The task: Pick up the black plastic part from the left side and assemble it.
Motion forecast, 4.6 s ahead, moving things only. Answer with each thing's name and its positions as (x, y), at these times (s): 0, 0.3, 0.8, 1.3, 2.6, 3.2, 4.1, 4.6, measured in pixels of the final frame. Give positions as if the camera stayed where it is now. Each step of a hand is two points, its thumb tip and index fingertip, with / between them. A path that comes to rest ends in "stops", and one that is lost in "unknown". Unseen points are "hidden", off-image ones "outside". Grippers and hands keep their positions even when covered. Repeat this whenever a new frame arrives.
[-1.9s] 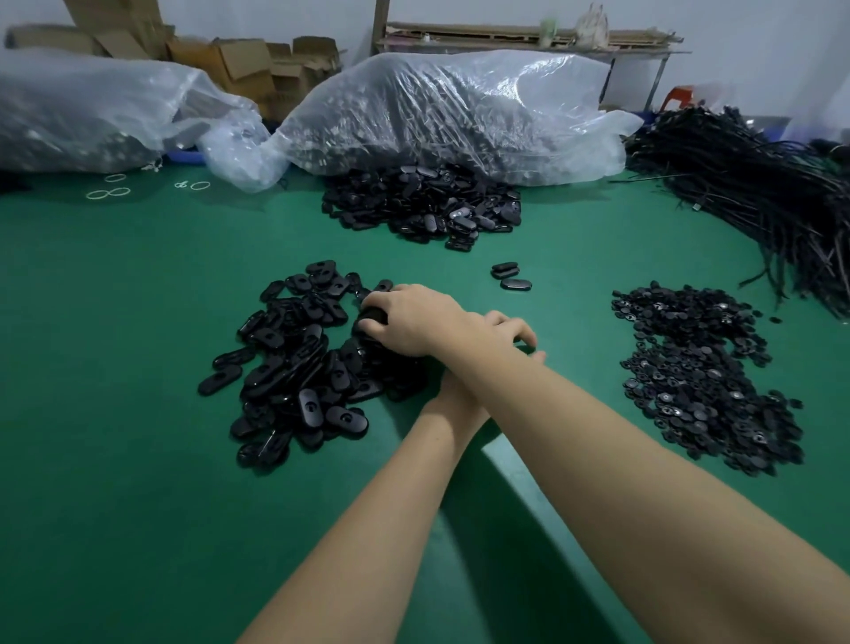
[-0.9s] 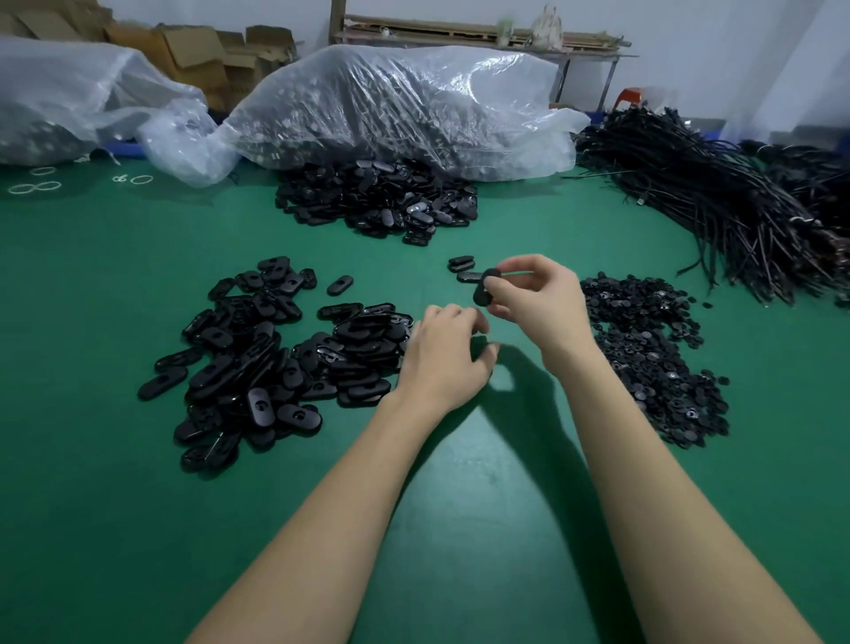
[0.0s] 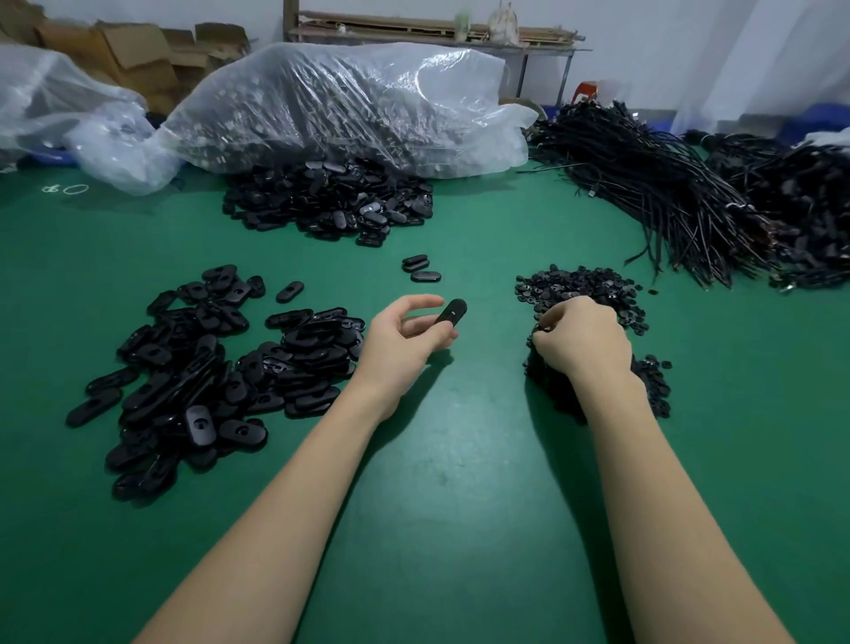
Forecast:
small round black button: hidden hidden (522, 334) (463, 307) (458, 313) hidden hidden hidden
left hand: (447, 329)/(444, 304) (437, 327)/(440, 296) (437, 311)/(432, 307) (427, 305)/(416, 307) (450, 322)/(452, 303) (448, 329)/(450, 320) (452, 336)/(451, 326) (453, 332)/(456, 313)
right hand: (549, 339)/(540, 328) (560, 327)/(543, 320) (528, 324)/(527, 325) (469, 299)/(461, 298) (463, 305)/(465, 308) (455, 324)/(465, 328) (457, 332)/(472, 332) (465, 319)/(470, 313)

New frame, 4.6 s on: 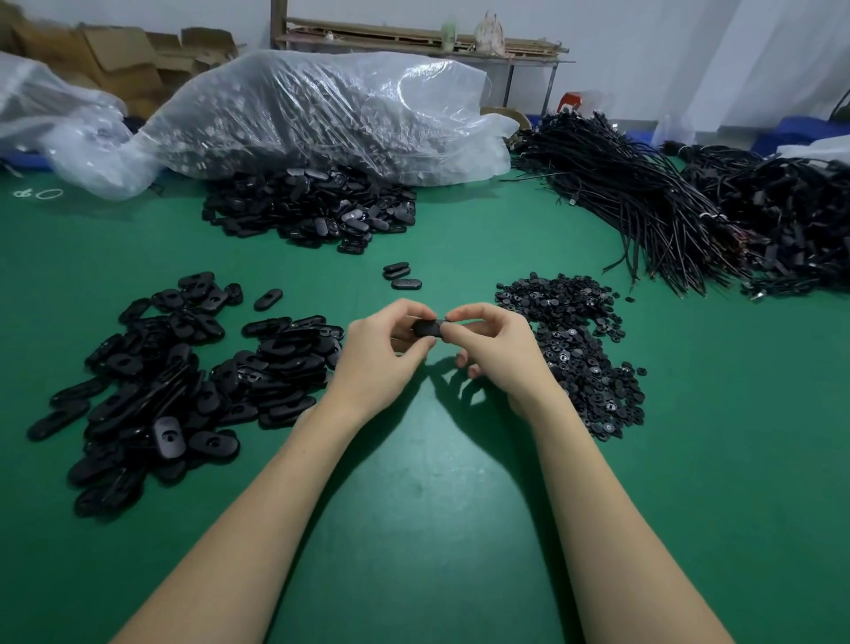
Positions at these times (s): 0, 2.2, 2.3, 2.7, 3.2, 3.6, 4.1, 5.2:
black oval plastic shell: (426, 328) hidden (407, 275) stops
black oval plastic shell: hidden (373, 297) (415, 295) (448, 318) (437, 317) (436, 317) (427, 306) (445, 319)
small round black button: hidden hidden hidden hidden hidden (472, 308) (445, 317) hidden
right hand: (444, 327)/(448, 321) (384, 305)/(380, 301) (426, 300)/(423, 295) (473, 312)/(468, 304) (512, 339)/(505, 338) (474, 308)/(478, 308) (449, 318)/(451, 314) (448, 315)/(459, 316)

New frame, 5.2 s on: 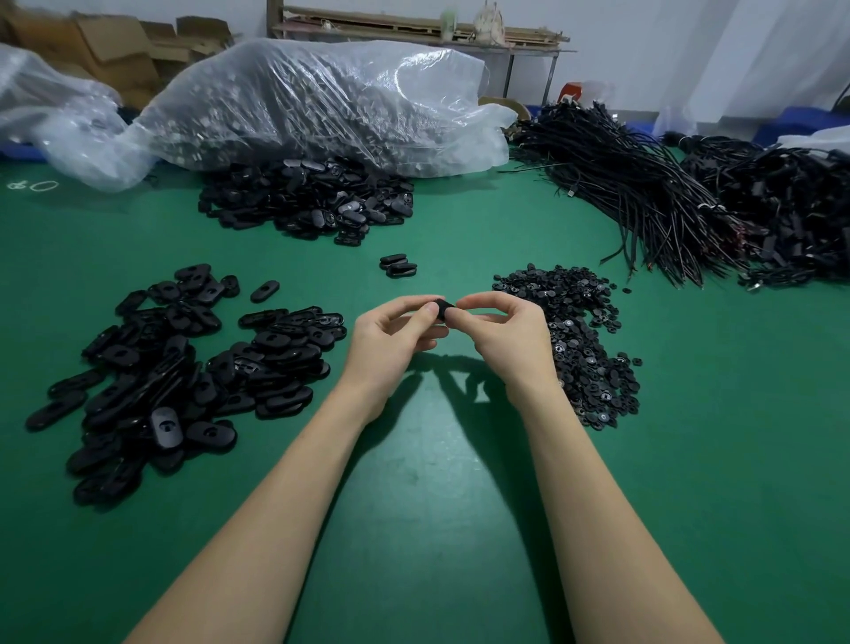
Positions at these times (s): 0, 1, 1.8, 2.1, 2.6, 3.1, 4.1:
black oval plastic shell: (441, 309) (436, 318) (436, 320) (437, 317) (438, 323) (429, 312) (396, 263)
left hand: (433, 306)/(443, 300) (439, 328)/(439, 317) (437, 333)/(438, 322) (436, 329)/(438, 318) (437, 333)/(439, 324) (433, 323)/(436, 306) (417, 299)/(415, 298)
right hand: (444, 306)/(455, 307) (444, 318)/(455, 321) (444, 324)/(455, 326) (444, 321)/(455, 324) (445, 329)/(457, 329) (444, 312)/(450, 313) (429, 316)/(424, 323)

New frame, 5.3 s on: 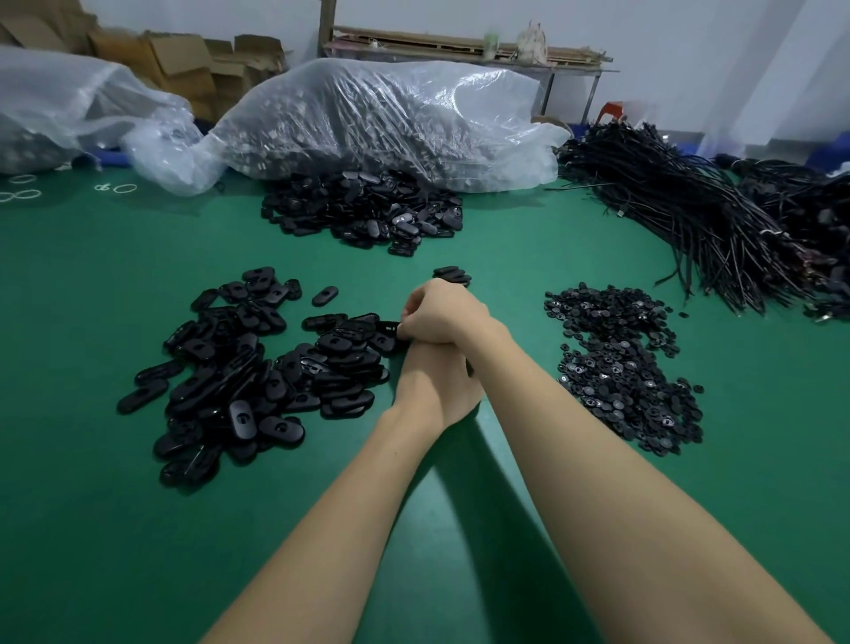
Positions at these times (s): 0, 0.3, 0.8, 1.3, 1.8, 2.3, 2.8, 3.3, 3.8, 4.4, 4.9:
black oval plastic shell: (389, 327) (426, 309) (495, 336) (481, 342) (487, 319) (493, 318) (495, 321) (496, 319) (500, 321) (502, 326) (495, 332)
small round black button: hidden hidden hidden (559, 368) (566, 328) (548, 324) (528, 321) (508, 317) hidden hidden hidden
right hand: (403, 326)/(400, 323) (439, 301)/(438, 298) (505, 334)/(502, 328) (570, 363)/(563, 359) (571, 333)/(565, 328) (509, 324)/(517, 315) (512, 324)/(510, 317) (514, 316)/(515, 312) (513, 317)/(513, 319) (510, 319)/(510, 317) (495, 333)/(512, 335)

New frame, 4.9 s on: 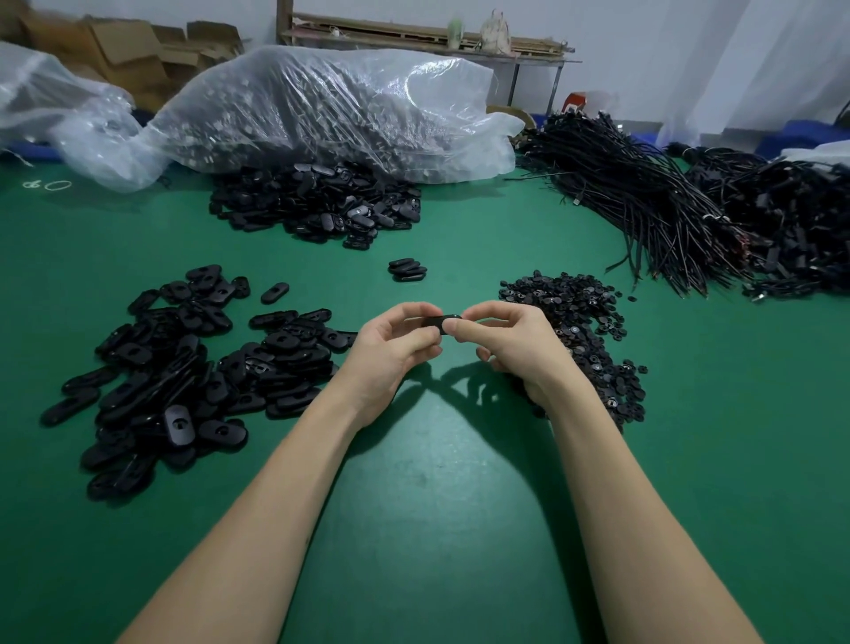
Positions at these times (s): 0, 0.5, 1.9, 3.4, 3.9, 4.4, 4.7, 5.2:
black oval plastic shell: (441, 323) (441, 326) (438, 327) (406, 284) stops
black oval plastic shell: hidden hidden (341, 339) (341, 339) (346, 341) (400, 297) (442, 323) (443, 328)
left hand: (439, 332)/(443, 318) (437, 334)/(440, 324) (442, 338)/(444, 320) (436, 344)/(436, 338) unknown
right hand: (443, 324)/(460, 325) (449, 329)/(453, 325) (452, 321)/(455, 319) (432, 291)/(424, 298) (353, 331)/(368, 321) (413, 278)/(410, 281) (448, 305)/(456, 312) (520, 335)/(518, 337)

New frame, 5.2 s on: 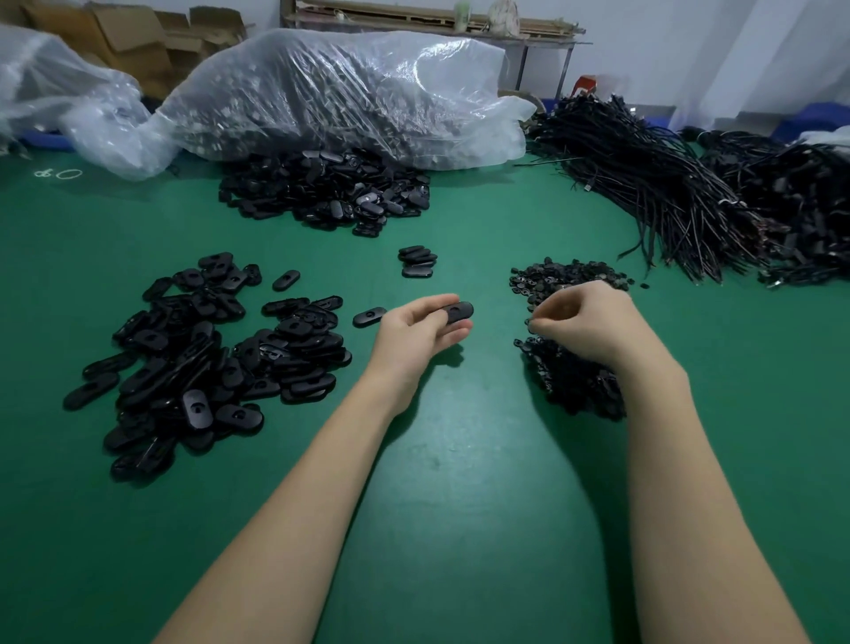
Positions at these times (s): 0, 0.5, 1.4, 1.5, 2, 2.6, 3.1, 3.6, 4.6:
black oval plastic shell: (456, 313) (455, 305) (469, 301) (469, 301) (468, 301) (467, 303) (468, 315) (458, 316) (455, 315)
left hand: (443, 315)/(459, 301) (448, 312)/(455, 297) (453, 302)/(459, 294) (453, 302)/(459, 294) (452, 305)/(456, 295) (456, 308)/(460, 297) (453, 316)/(460, 308) (461, 323)/(460, 314) (451, 320)/(455, 315)
right hand: (532, 322)/(529, 323) (523, 330)/(522, 330) (486, 297)/(475, 287) (487, 296)/(478, 289) (488, 289)/(486, 290) (472, 298)/(474, 295) (467, 314)/(478, 309) (469, 322)/(474, 315) (466, 317)/(471, 317)

